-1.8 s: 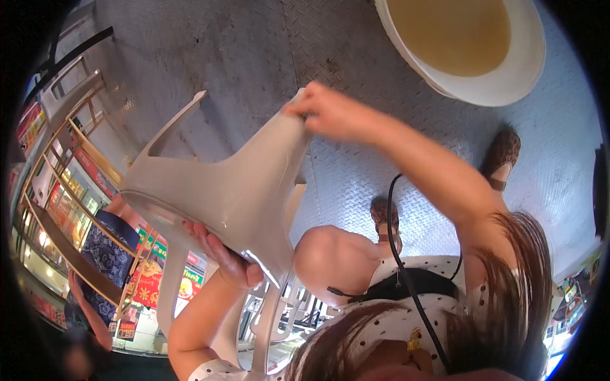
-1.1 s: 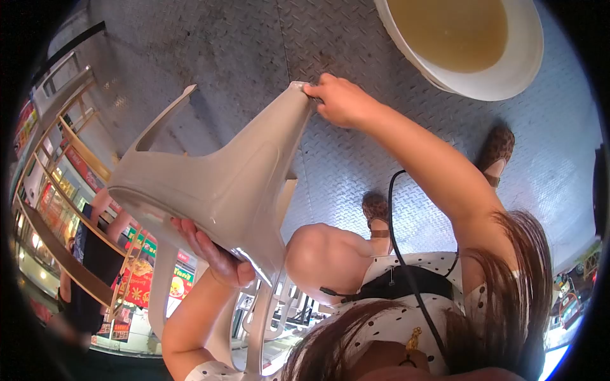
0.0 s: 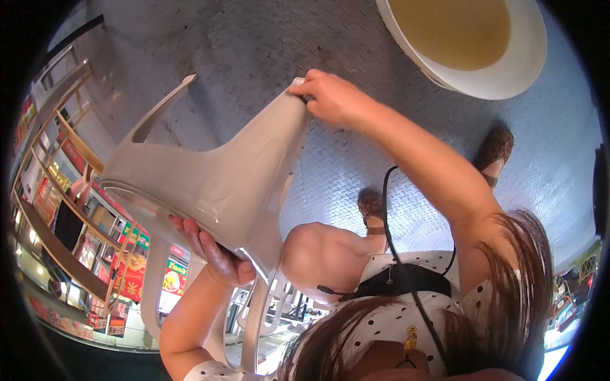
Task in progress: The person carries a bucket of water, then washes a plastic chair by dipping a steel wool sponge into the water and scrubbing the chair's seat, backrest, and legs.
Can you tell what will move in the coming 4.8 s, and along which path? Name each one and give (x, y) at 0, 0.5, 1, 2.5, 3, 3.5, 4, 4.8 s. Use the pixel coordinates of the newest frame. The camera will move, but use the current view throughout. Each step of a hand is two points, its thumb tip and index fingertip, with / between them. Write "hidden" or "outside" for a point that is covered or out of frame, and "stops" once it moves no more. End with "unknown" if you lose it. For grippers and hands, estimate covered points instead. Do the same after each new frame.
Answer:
beige plastic chair: (210, 200) (206, 197) (211, 200) (226, 208) (226, 208) (233, 212) (226, 213) (224, 212)
steel wool sponge: (306, 97) (306, 103) (316, 102) (301, 194) (297, 180) (313, 119) (332, 87) (317, 100)
right hand: (314, 102)/(292, 89) (317, 109)/(290, 95) (312, 110)/(307, 83) (302, 190)/(291, 154) (298, 191)/(297, 148) (311, 134)/(319, 99) (326, 93)/(336, 72) (305, 119)/(311, 95)

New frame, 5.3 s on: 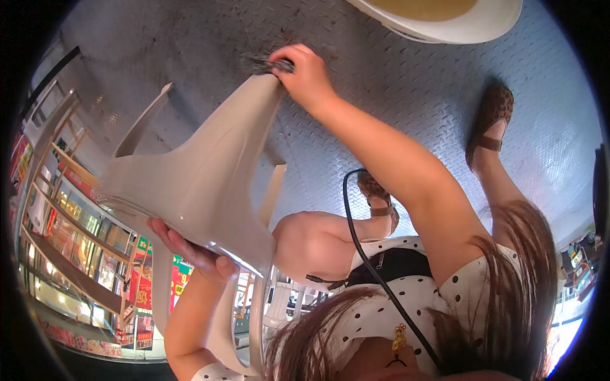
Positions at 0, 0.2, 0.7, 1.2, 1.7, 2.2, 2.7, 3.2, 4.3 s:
beige plastic chair: (193, 205) (190, 202) (192, 204) (195, 207) (193, 207) (191, 209) (186, 204) (174, 210) (193, 242)
steel wool sponge: (274, 65) (287, 77) (274, 109) (282, 78) (266, 132) (273, 97) (254, 63) (241, 76) (239, 130)
left hand: (222, 265)/(168, 232) (218, 265)/(163, 228) (220, 257)/(160, 226) (215, 263)/(161, 228) (212, 264)/(158, 228) (213, 264)/(157, 229) (219, 261)/(158, 232) (214, 264)/(161, 226) (209, 260)/(156, 224)
right hand: (275, 70)/(275, 59) (286, 85)/(288, 74) (276, 108)/(274, 94) (282, 85)/(283, 74) (271, 135)/(265, 123) (271, 97)/(270, 85) (263, 62)/(261, 55) (251, 84)/(241, 79) (235, 144)/(233, 136)

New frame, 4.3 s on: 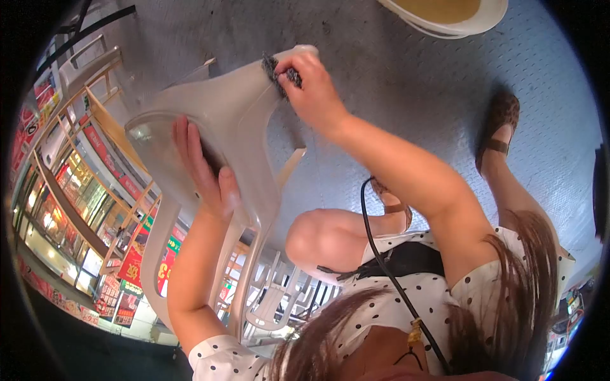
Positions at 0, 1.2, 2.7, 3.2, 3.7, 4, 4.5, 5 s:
beige plastic chair: (217, 148) (217, 182) (210, 232) (199, 249) (188, 204) (186, 201) (186, 207) (193, 202)
steel wool sponge: (282, 75) outside outside (229, 195) (232, 134) (260, 82) (206, 145) (242, 101)
left hand: (227, 168)/(191, 123) (305, 233)/(306, 181) (309, 192)/(207, 177) (234, 223)/(186, 197) (215, 241)/(167, 211) (226, 235)/(163, 216) (216, 248)/(172, 218) (226, 244)/(173, 219)
right hand: (275, 87)/(277, 78) outside outside (251, 208)/(205, 197) (231, 137)/(224, 122) (252, 84)/(253, 84) (211, 143)/(199, 140) (239, 109)/(235, 105)

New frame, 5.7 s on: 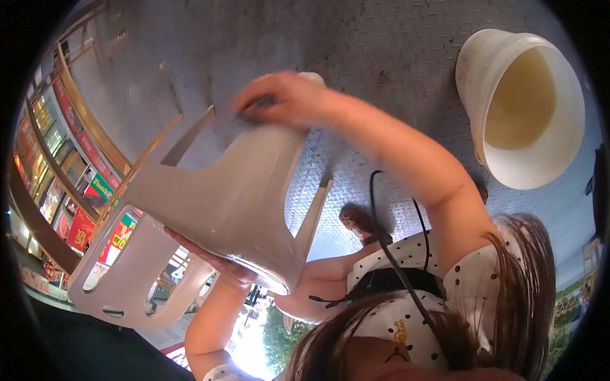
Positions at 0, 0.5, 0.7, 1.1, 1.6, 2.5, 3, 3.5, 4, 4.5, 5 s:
steel wool sponge: (255, 109) (284, 97) (293, 141) (299, 126) (298, 144) (271, 213) (308, 120) (311, 102) (307, 81) (296, 66) (275, 82)
right hand: (253, 115)/(240, 109) (281, 94)/(273, 85) (288, 139)/(282, 121) (296, 125)/(292, 103) (300, 148)/(294, 113) (265, 189)/(252, 167) (298, 128)/(292, 101) (302, 106)/(290, 86) (303, 73)/(299, 54) (297, 68)/(288, 53) (266, 88)/(263, 84)

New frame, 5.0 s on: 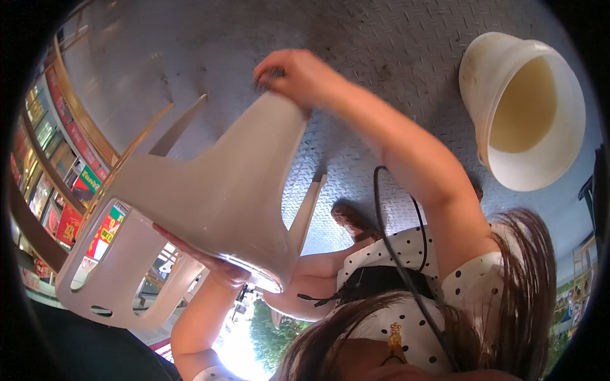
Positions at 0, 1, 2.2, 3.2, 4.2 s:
beige plastic chair: hidden (186, 247) (196, 215) (191, 250) (203, 240)
steel wool sponge: (271, 76) (245, 111) (266, 251) (336, 202) (575, 127)
right hand: (262, 82)/(258, 77) (233, 121)/(235, 115) (265, 254)/(259, 251) (364, 194)/(331, 204) (556, 134)/(561, 115)

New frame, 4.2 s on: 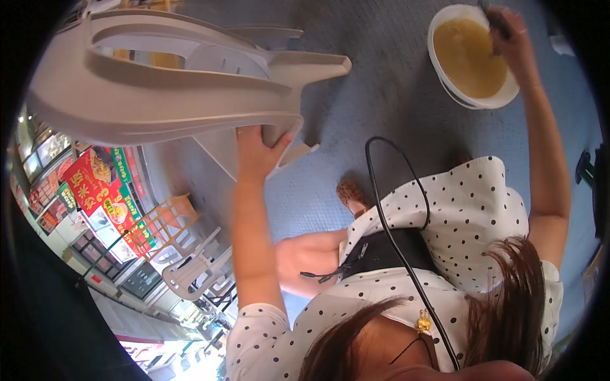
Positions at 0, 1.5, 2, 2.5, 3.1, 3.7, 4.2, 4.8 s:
beige plastic chair: (229, 95) (166, 95) (219, 90) (204, 103) (195, 123) (220, 105) (229, 98) (218, 80)
steel wool sponge: (497, 23) (254, 103) (285, 106) (304, 91) (141, 134) (332, 96) (325, 116) (260, 85)
left hand: (291, 137)/(267, 109) (136, 164)/(146, 69) (159, 155)/(163, 70) (236, 126)/(245, 76) (197, 134)/(250, 77) (220, 116)/(253, 88) (277, 138)/(257, 95) (282, 148)/(250, 98)
right hand: (489, 36)/(484, 22) (254, 113)/(239, 95) (292, 117)/(279, 104) (308, 92)/(302, 83) (158, 133)/(136, 143) (326, 102)/(322, 95) (318, 119)/(319, 111) (272, 89)/(269, 80)

